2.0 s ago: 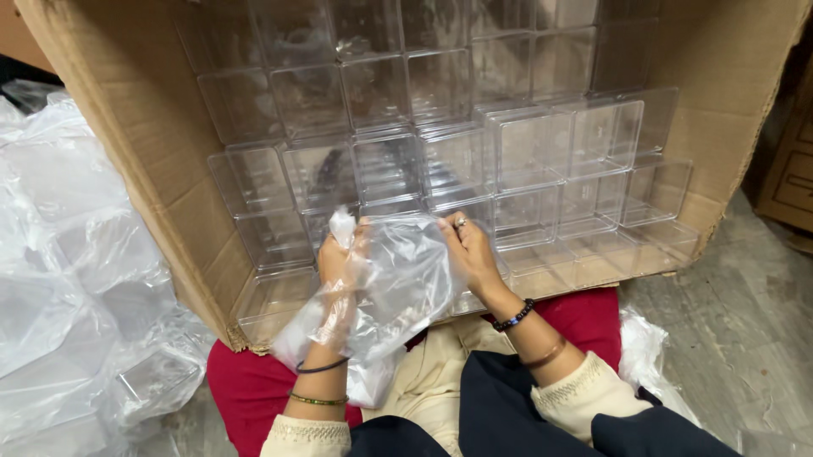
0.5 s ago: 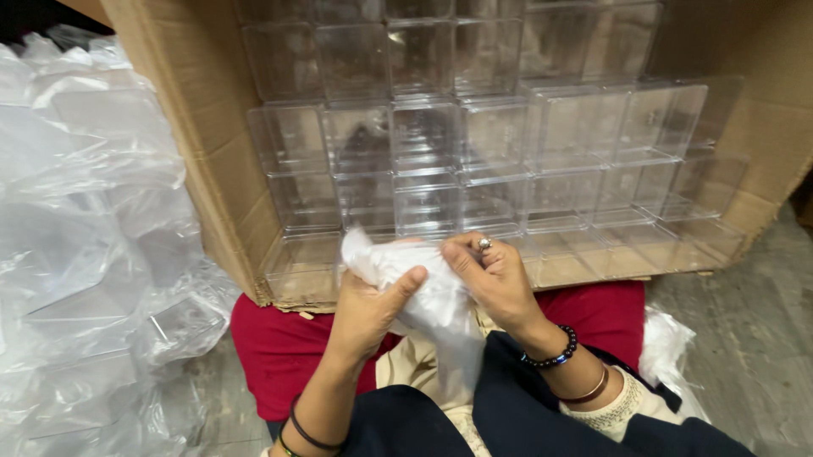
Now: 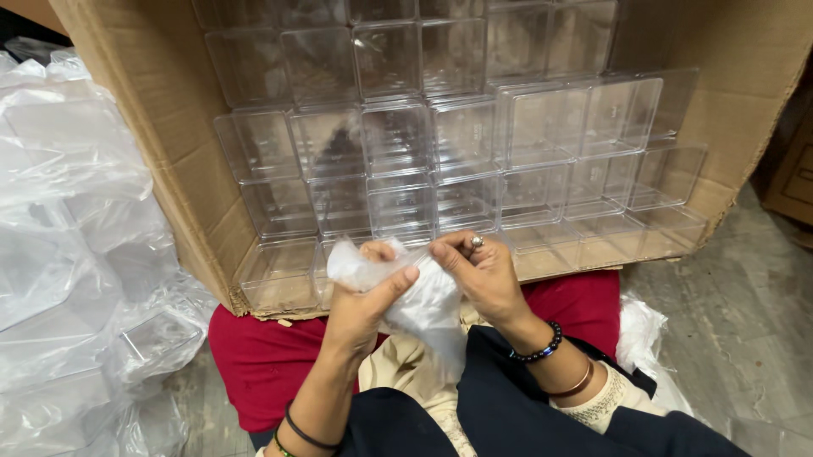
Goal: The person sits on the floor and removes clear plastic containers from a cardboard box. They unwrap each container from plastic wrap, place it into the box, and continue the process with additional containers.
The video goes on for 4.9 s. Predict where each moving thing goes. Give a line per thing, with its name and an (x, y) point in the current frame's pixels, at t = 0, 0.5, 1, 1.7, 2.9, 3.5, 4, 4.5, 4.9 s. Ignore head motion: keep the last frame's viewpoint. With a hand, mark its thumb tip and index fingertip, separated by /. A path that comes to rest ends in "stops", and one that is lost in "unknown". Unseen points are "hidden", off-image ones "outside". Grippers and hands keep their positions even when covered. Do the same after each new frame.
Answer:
bunch of thin plastic bags: (400, 286) (410, 293) (407, 206) (412, 238) (255, 244) (393, 266) (386, 293) (473, 231) (456, 257)
clear plastic container: (400, 213) (400, 213) (426, 229) (454, 246) hidden hidden hidden hidden hidden
clear plastic container: (544, 127) (544, 127) (544, 127) (544, 127) (544, 127) (544, 127) (544, 127) (524, 200) (514, 241)
left hand: (409, 265)/(396, 264) (408, 265)/(412, 264) (395, 136)/(394, 141) (417, 174)/(410, 194) (203, 198)/(219, 208) (410, 244)/(400, 270) (419, 261)/(425, 252) (493, 147)/(492, 153) (484, 177)/(475, 187)
right hand: (436, 250)/(430, 248) (445, 243)/(442, 259) (489, 123)/(495, 111) (490, 189)/(486, 194) (401, 243)/(395, 223) (461, 227)/(452, 244) (573, 241)/(552, 227) (595, 129)/(589, 131) (551, 188)/(551, 197)

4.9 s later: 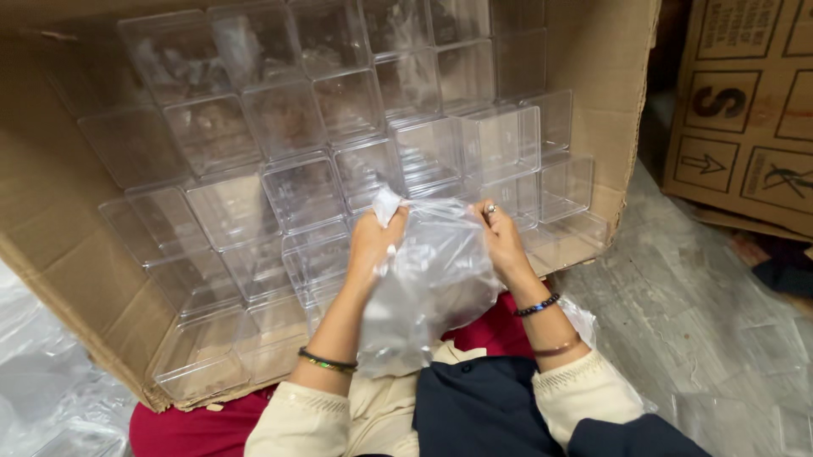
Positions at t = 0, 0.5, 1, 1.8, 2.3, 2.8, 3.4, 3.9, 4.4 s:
bunch of thin plastic bags: (394, 292) (298, 365) outside (316, 330) outside (305, 349) (349, 345) (13, 386) outside
clear plastic container: (445, 267) (361, 258) outside hidden hidden hidden hidden hidden hidden
clear plastic container: hidden hidden (317, 270) (317, 270) (317, 270) (317, 270) (393, 315) outside hidden
left hand: (405, 210)/(402, 219) (248, 289)/(260, 269) outside (328, 315)/(325, 316) (277, 359)/(289, 341) (300, 254)/(300, 259) (351, 281)/(358, 281) outside outside
right hand: (471, 209)/(474, 218) (388, 258)/(389, 259) (403, 267)/(405, 261) (369, 294)/(365, 298) (412, 332)/(406, 332) (377, 233)/(375, 239) (417, 239)/(415, 245) (363, 286)/(365, 278) (358, 283)/(362, 278)

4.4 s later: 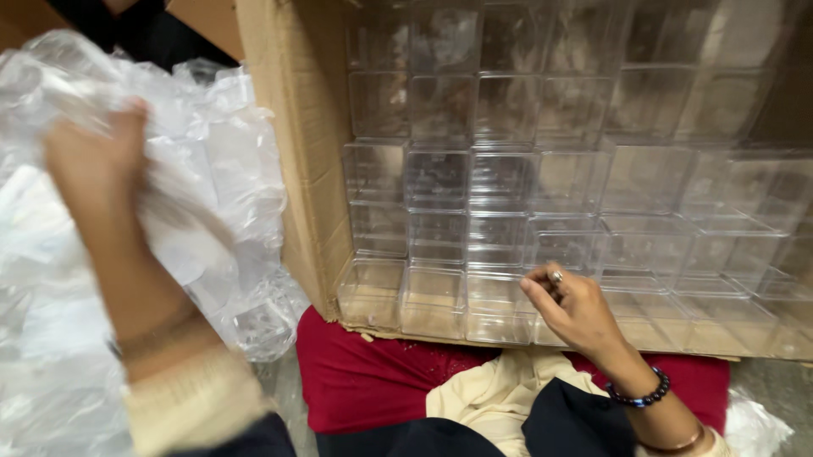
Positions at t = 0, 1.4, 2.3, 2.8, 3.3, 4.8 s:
bunch of thin plastic bags: (146, 184) (593, 279) (547, 386) (527, 349) (502, 302) (519, 321)
clear plastic container: (760, 193) (760, 193) (667, 425) hidden hidden hidden
left hand: (149, 108)/(154, 134) (631, 202)/(638, 197) (578, 350)/(581, 349) (293, 251)/(301, 247) (474, 253)/(485, 237) (504, 309)/(506, 319)
right hand: (524, 282)/(525, 278) (791, 210)/(789, 198) (583, 271)/(583, 274) (580, 304)/(578, 303) (516, 306)/(517, 267) (556, 299)/(546, 312)

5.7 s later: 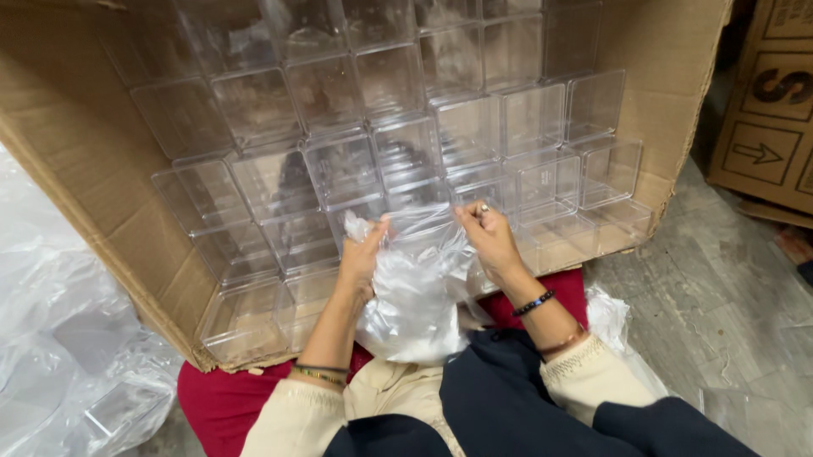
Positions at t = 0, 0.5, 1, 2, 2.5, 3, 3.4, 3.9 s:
bunch of thin plastic bags: (400, 305) (381, 301) (355, 377) (352, 292) (394, 294) (407, 293) (407, 304) (396, 374)
clear plastic container: (443, 258) (420, 287) (459, 339) hidden hidden hidden hidden hidden
left hand: (381, 221)/(385, 231) (373, 228)/(390, 236) (343, 345)/(363, 301) (359, 268)/(354, 256) (415, 266)/(409, 278) (432, 269)/(427, 287) (438, 279)/(441, 293) (398, 338)/(407, 331)
right hand: (458, 210)/(458, 219) (460, 213)/(459, 222) (374, 231)/(383, 231) (377, 273)/(373, 264) (438, 259)/(434, 265) (456, 275)/(460, 281) (475, 272)/(476, 279) (554, 304)/(547, 297)

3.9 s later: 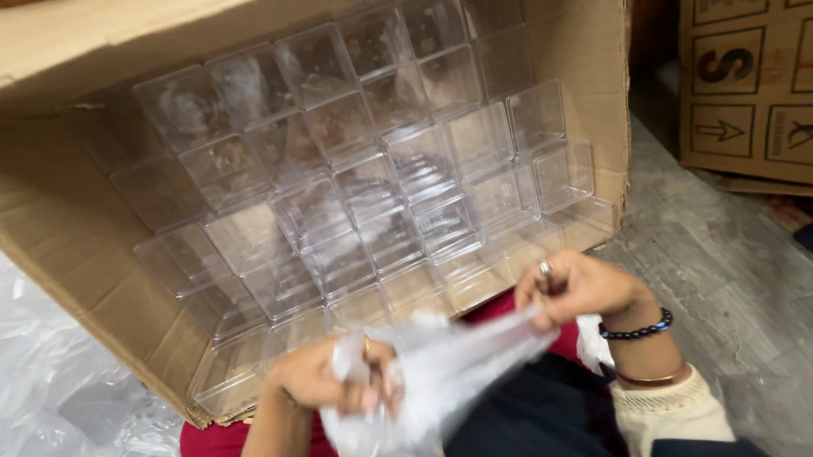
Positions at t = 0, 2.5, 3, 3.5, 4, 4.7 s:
bunch of thin plastic bags: (375, 394) hidden hidden (326, 355) (402, 320) (430, 336)
left hand: (371, 358)/(384, 352) outside (107, 329)/(121, 348) (297, 322)/(321, 301) (358, 285)/(373, 279) (421, 299)/(416, 301)

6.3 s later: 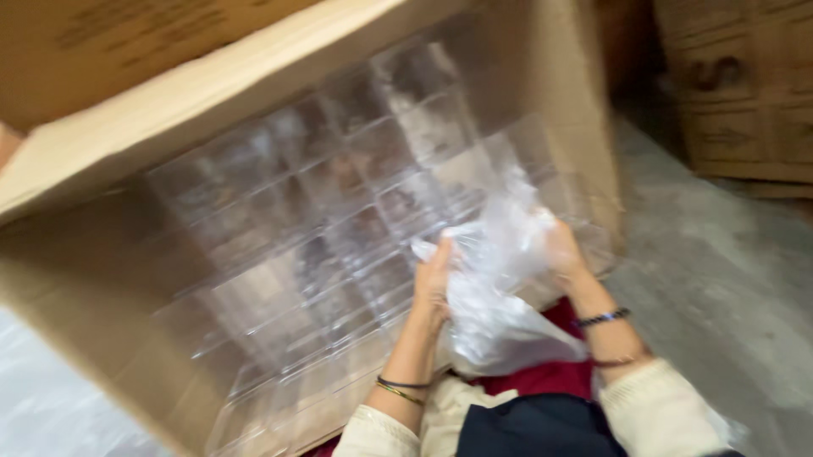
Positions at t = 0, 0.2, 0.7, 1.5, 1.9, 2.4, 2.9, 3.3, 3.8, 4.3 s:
bunch of thin plastic bags: (483, 311) (449, 315) outside outside (359, 402) outside (328, 440) (355, 450) (347, 370) (348, 410)
clear plastic container: (514, 260) (485, 307) (219, 367) outside hidden hidden hidden hidden hidden hidden
clear plastic container: (554, 205) (554, 205) (554, 205) (554, 205) (547, 204) (379, 281) (361, 311) (361, 311) (369, 325) (366, 405)
left hand: (448, 239)/(457, 246) (428, 265)/(439, 263) (184, 404)/(201, 381) outside (348, 351)/(363, 348) outside (314, 390)/(323, 371) (351, 406)/(364, 414) (338, 287)/(339, 284) (353, 347)/(374, 343)
right hand: (527, 213)/(515, 213) (507, 244)/(499, 240) (367, 367)/(371, 364) (424, 331)/(430, 320) (516, 209)/(558, 161) (370, 307)/(384, 246) (357, 392)/(349, 368) (384, 361)/(389, 374) (384, 261)/(397, 264) (389, 329)/(372, 323)

